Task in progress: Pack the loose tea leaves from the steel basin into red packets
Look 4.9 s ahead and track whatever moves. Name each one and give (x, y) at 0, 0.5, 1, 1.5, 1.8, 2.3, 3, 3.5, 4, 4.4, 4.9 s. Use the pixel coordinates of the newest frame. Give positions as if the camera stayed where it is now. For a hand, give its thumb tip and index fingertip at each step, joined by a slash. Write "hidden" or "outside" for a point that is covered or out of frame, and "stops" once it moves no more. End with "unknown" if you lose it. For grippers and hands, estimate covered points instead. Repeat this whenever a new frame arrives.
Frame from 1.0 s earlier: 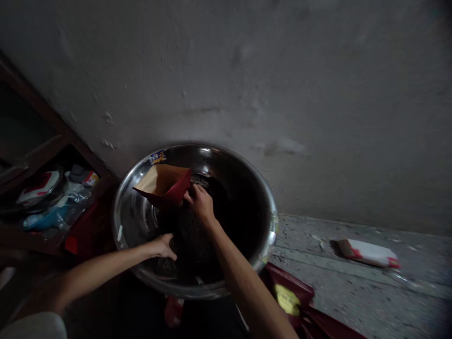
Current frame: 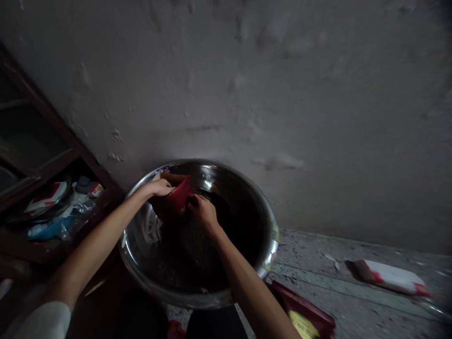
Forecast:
red packet with tan lining: (173, 197) (169, 190) (168, 191) (168, 191) (170, 193) (172, 194) (169, 188) (167, 191) stops
handful of dark tea leaves: hidden hidden hidden (182, 234) (161, 169) hidden hidden hidden hidden (189, 268) (160, 167)
left hand: (179, 187)/(174, 187) (175, 214)/(174, 217) (194, 285)/(195, 248) (183, 245)/(189, 241) (172, 174)/(171, 171) (172, 188)/(175, 178) (187, 214)/(174, 224) (182, 286)/(200, 250) (195, 280)/(215, 266) (183, 278)/(199, 270) (171, 176)/(172, 169)

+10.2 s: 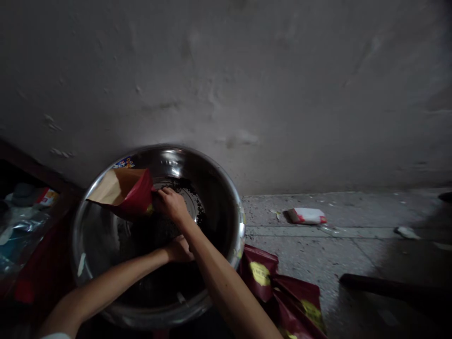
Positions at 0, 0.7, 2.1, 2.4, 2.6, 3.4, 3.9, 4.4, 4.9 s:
red packet with tan lining: (125, 193) (129, 197) (134, 194) (138, 198) (137, 202) (142, 198) (136, 192) (141, 191) (139, 190)
handful of dark tea leaves: hidden hidden (104, 241) (80, 208) (117, 195) hidden hidden hidden (136, 242)
right hand: (157, 198)/(154, 195) (158, 199)/(154, 195) (163, 203)/(158, 197) (161, 205)/(158, 203) (161, 207)/(158, 202) (165, 204)/(159, 196) (167, 199)/(162, 194) stops

